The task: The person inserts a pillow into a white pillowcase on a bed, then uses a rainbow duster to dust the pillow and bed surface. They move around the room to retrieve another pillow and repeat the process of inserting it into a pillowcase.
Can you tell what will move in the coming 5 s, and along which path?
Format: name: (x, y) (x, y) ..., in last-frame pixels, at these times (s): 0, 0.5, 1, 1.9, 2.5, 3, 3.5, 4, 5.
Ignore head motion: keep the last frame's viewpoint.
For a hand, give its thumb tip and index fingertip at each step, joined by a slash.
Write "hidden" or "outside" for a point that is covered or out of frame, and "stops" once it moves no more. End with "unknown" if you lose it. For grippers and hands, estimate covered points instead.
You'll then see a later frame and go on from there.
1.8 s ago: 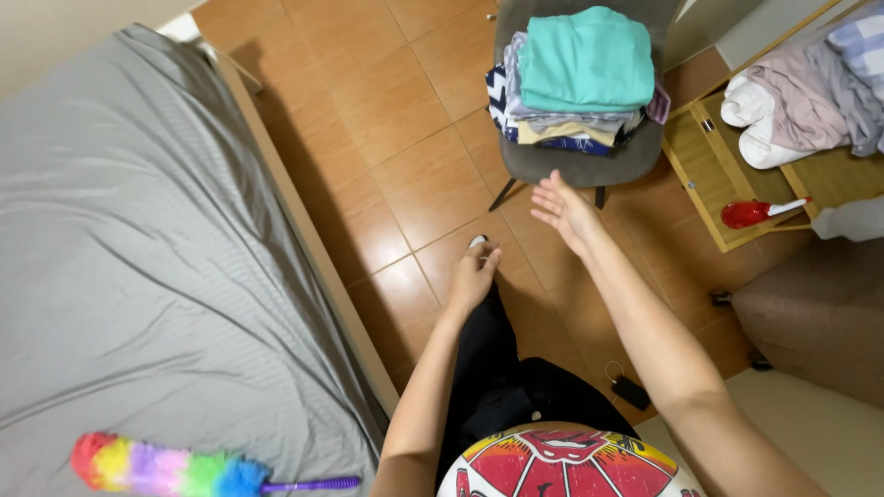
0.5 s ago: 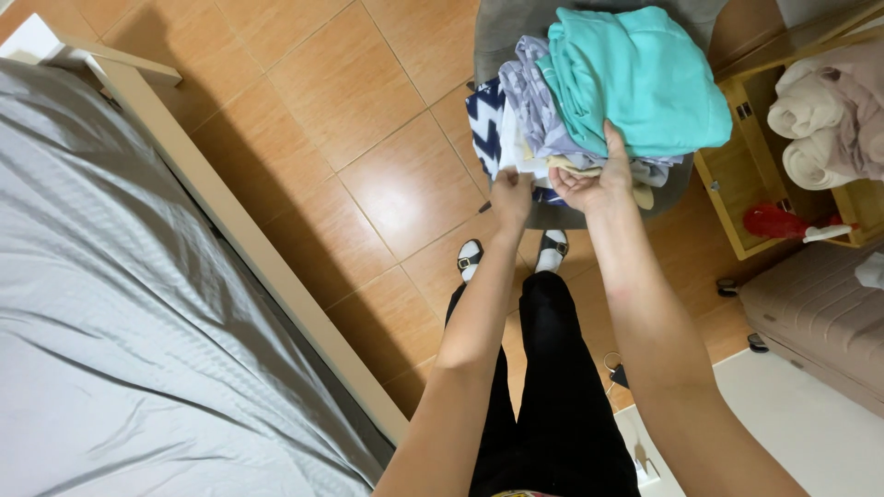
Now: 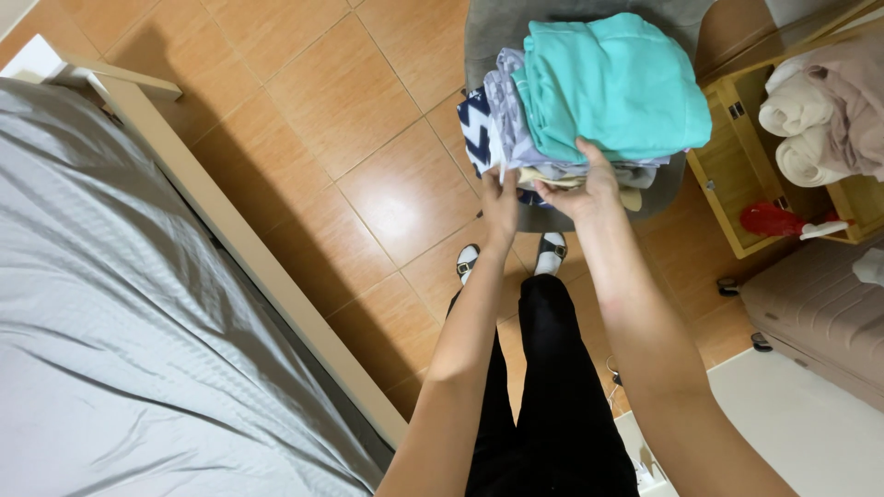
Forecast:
stack of folded clothes with teal top: (608, 94) (620, 89) (725, 101) (819, 349) stops
white striped pillowcase: (497, 149) (497, 149) (549, 152) (459, 328) outside outside outside outside outside
left hand: (511, 169)/(508, 168) (523, 184)/(519, 180) (527, 152)/(517, 153) (342, 355)/(348, 334) outside outside outside outside outside
right hand: (581, 135)/(561, 154) (596, 120)/(569, 119) (696, 167)/(661, 141) (569, 231)/(569, 229) outside outside outside outside outside

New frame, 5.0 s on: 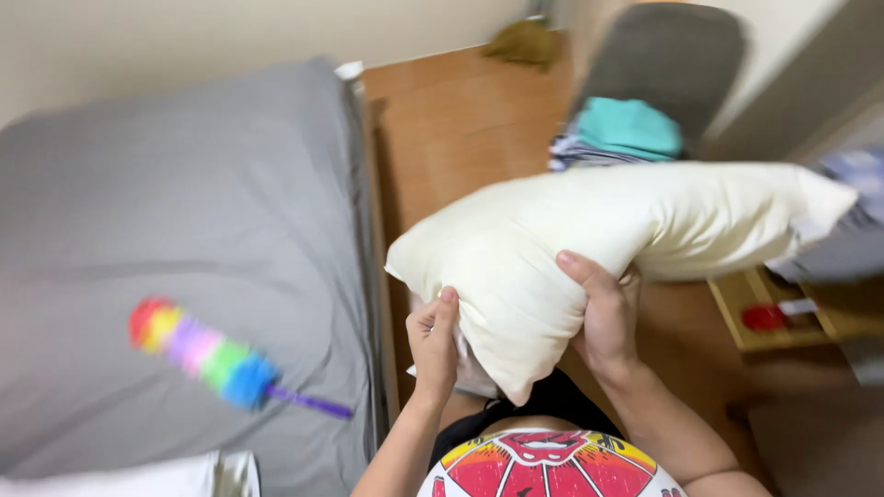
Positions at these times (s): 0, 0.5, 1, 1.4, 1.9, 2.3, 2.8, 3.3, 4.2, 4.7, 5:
white striped pillowcase: (463, 373) (282, 457) outside (102, 401) (121, 428) (144, 445) (186, 423) outside outside (48, 491) (73, 421)
cream pillow: (587, 242) (225, 225) outside outside outside outside outside (107, 422) outside outside outside
left hand: (448, 295)/(463, 329) (193, 425)/(249, 427) outside (162, 439)/(126, 459) (44, 455)/(49, 432) (131, 421)/(48, 493) (168, 418)/(160, 424) outside outside (5, 491)/(36, 473) (29, 437)/(51, 435)
right hand: (569, 262)/(569, 233) (157, 322)/(163, 310) outside (54, 359)/(24, 375) (171, 451)/(136, 405) (136, 395)/(145, 403) (130, 386)/(139, 395) (251, 382)/(262, 350) outside (139, 411)/(164, 388) (109, 404)/(88, 390)

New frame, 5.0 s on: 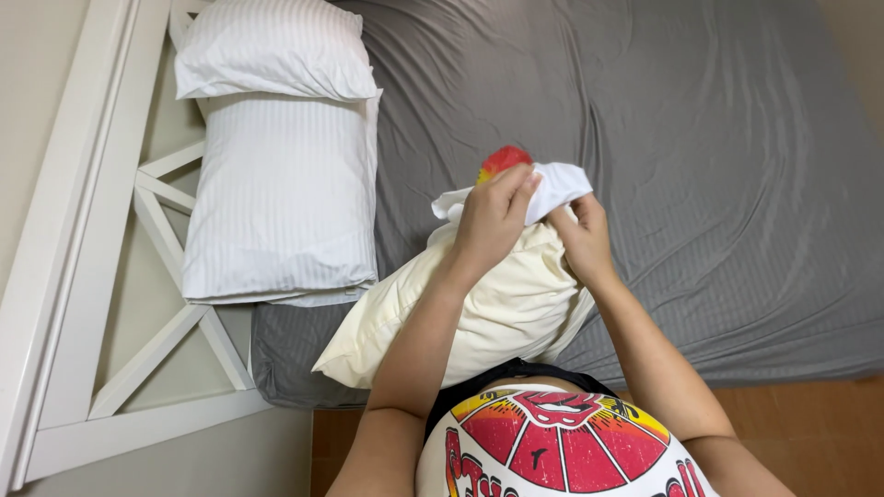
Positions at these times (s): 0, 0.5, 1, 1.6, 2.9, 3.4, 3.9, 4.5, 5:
white striped pillowcase: (532, 191) (511, 195) (508, 226) (500, 189) (608, 217) (652, 208) (632, 207) (621, 188) (644, 208)
cream pillow: (477, 304) (475, 301) (446, 320) (507, 292) (544, 304) (589, 301) (584, 294) (591, 287) (556, 275)
left hand: (526, 173)/(522, 182) (481, 208)/(482, 168) (555, 246)/(579, 216) (496, 188)/(495, 182) (485, 205)/(480, 163) (607, 207)/(600, 207) (609, 231)/(597, 225) (617, 174)/(617, 166) (630, 269)/(666, 252)
right hand: (544, 209)/(557, 186) (580, 215)/(583, 188) (552, 252)/(550, 244) (610, 222)/(634, 211) (698, 238)/(709, 233) (700, 224)/(751, 208) (677, 246)/(687, 237) (645, 278)/(680, 231) (657, 212)/(661, 203)

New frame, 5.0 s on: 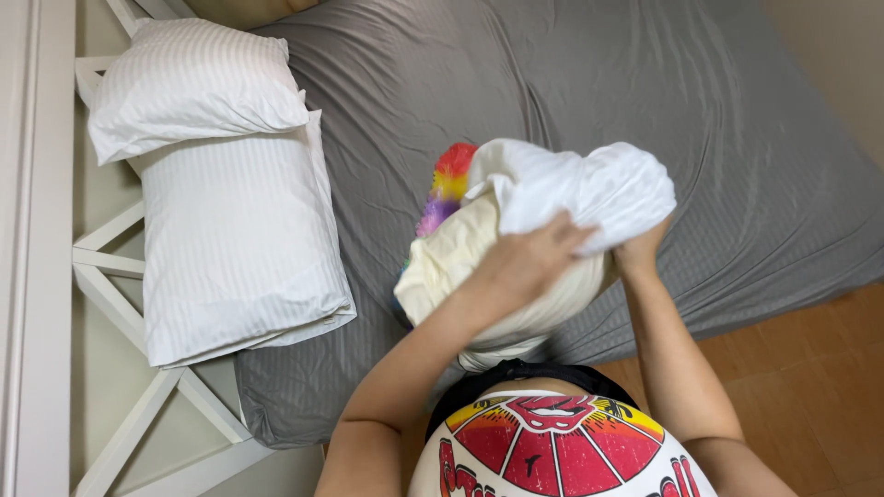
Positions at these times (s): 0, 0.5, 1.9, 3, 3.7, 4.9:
white striped pillowcase: (580, 191) (574, 194) (593, 201) (565, 170) (593, 171) (574, 187)
cream pillow: (504, 273) (485, 273) (538, 281) (531, 272) (544, 262) (535, 280)
left hand: (571, 256)/(600, 234) (563, 243)/(595, 189) (485, 229)/(468, 180) (418, 163)/(421, 150) (483, 196)/(471, 186) (517, 256)/(502, 201)
right hand: (598, 190)/(601, 180) (635, 197)/(630, 188) (611, 215)/(637, 199) (505, 268)/(517, 229) (563, 231)/(559, 209) (627, 233)/(600, 226)

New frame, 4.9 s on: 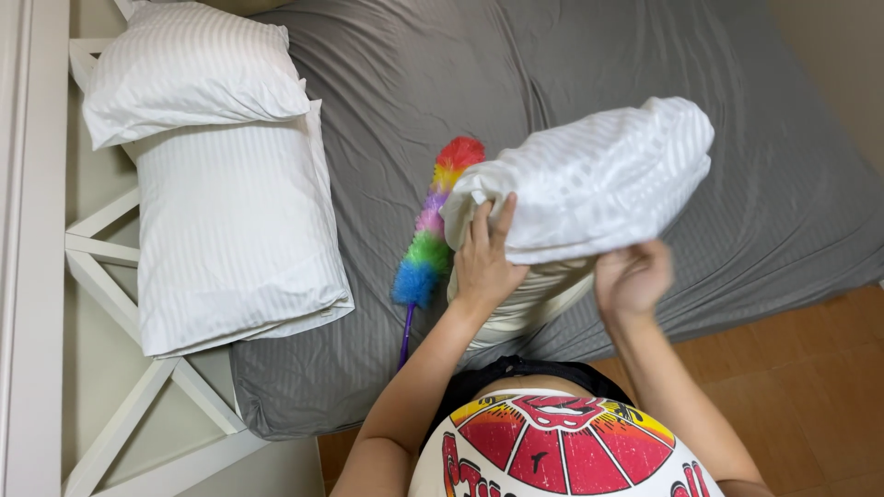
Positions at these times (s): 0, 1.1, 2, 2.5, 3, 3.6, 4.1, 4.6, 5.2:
white striped pillowcase: (587, 182) (525, 189) (513, 225) (500, 223) (501, 237) (487, 232) (523, 211) (569, 212) (592, 188)
cream pillow: (546, 276) (519, 279) (516, 277) (500, 311) (502, 321) (495, 318) (505, 326) (489, 284) (495, 262)
left hand: (528, 252)/(515, 196) (441, 256)/(418, 224) (549, 254)/(560, 251) (530, 217)/(507, 177) (506, 255)/(511, 253) (501, 229)/(506, 224) (382, 247)/(383, 225) (486, 238)/(476, 227) (516, 191)/(542, 189)
right hand: (640, 230)/(612, 223) (642, 153)/(614, 147) (620, 217)/(599, 201) (607, 226)/(584, 209) (615, 183)/(603, 172) (554, 214)/(592, 150) (675, 140)/(618, 133) (709, 189)/(734, 186) (571, 228)/(579, 229)

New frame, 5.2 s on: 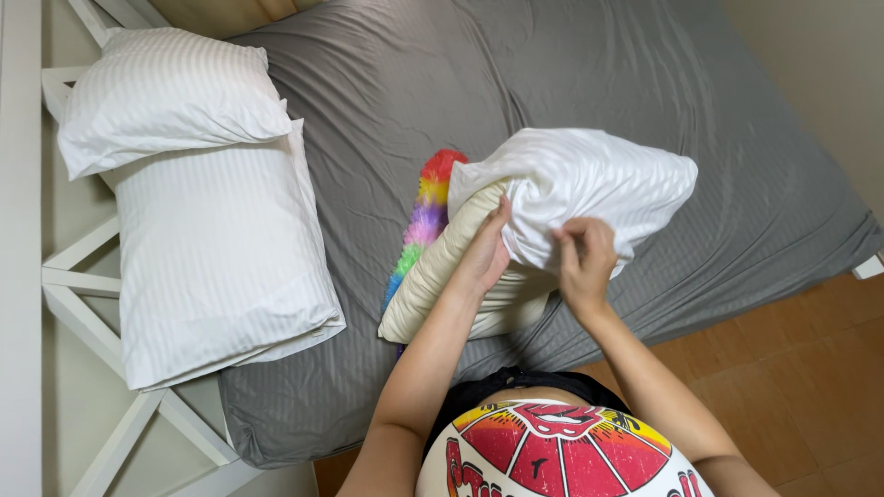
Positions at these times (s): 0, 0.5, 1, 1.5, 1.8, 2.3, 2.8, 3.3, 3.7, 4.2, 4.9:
white striped pillowcase: (577, 193) (585, 205) (583, 207) (545, 207) (542, 215) (546, 193) (567, 206) (594, 205) (597, 208) (565, 219) (559, 214)
cream pillow: (483, 269) (487, 271) (484, 269) (478, 288) (462, 293) (468, 290) (449, 282) (463, 282) (465, 284) (460, 295) (467, 295)
left hand: (502, 198)/(528, 194) (501, 202)/(506, 193) (498, 213)/(507, 201) (448, 200)/(453, 187) (439, 202)/(447, 189) (443, 204)/(443, 192) (458, 210)/(455, 212) (488, 216)/(482, 215) (496, 195)/(507, 192) (450, 223)/(462, 221) (449, 216)/(458, 211)
right hand: (558, 233)/(566, 235) (556, 261)/(558, 265) (553, 237)/(561, 228) (582, 232)/(583, 232) (507, 308)/(509, 313) (529, 261)/(534, 259) (495, 273)/(503, 276) (507, 267)/(533, 215) (535, 241)/(559, 229) (541, 254)/(562, 224) (618, 200)/(653, 179)

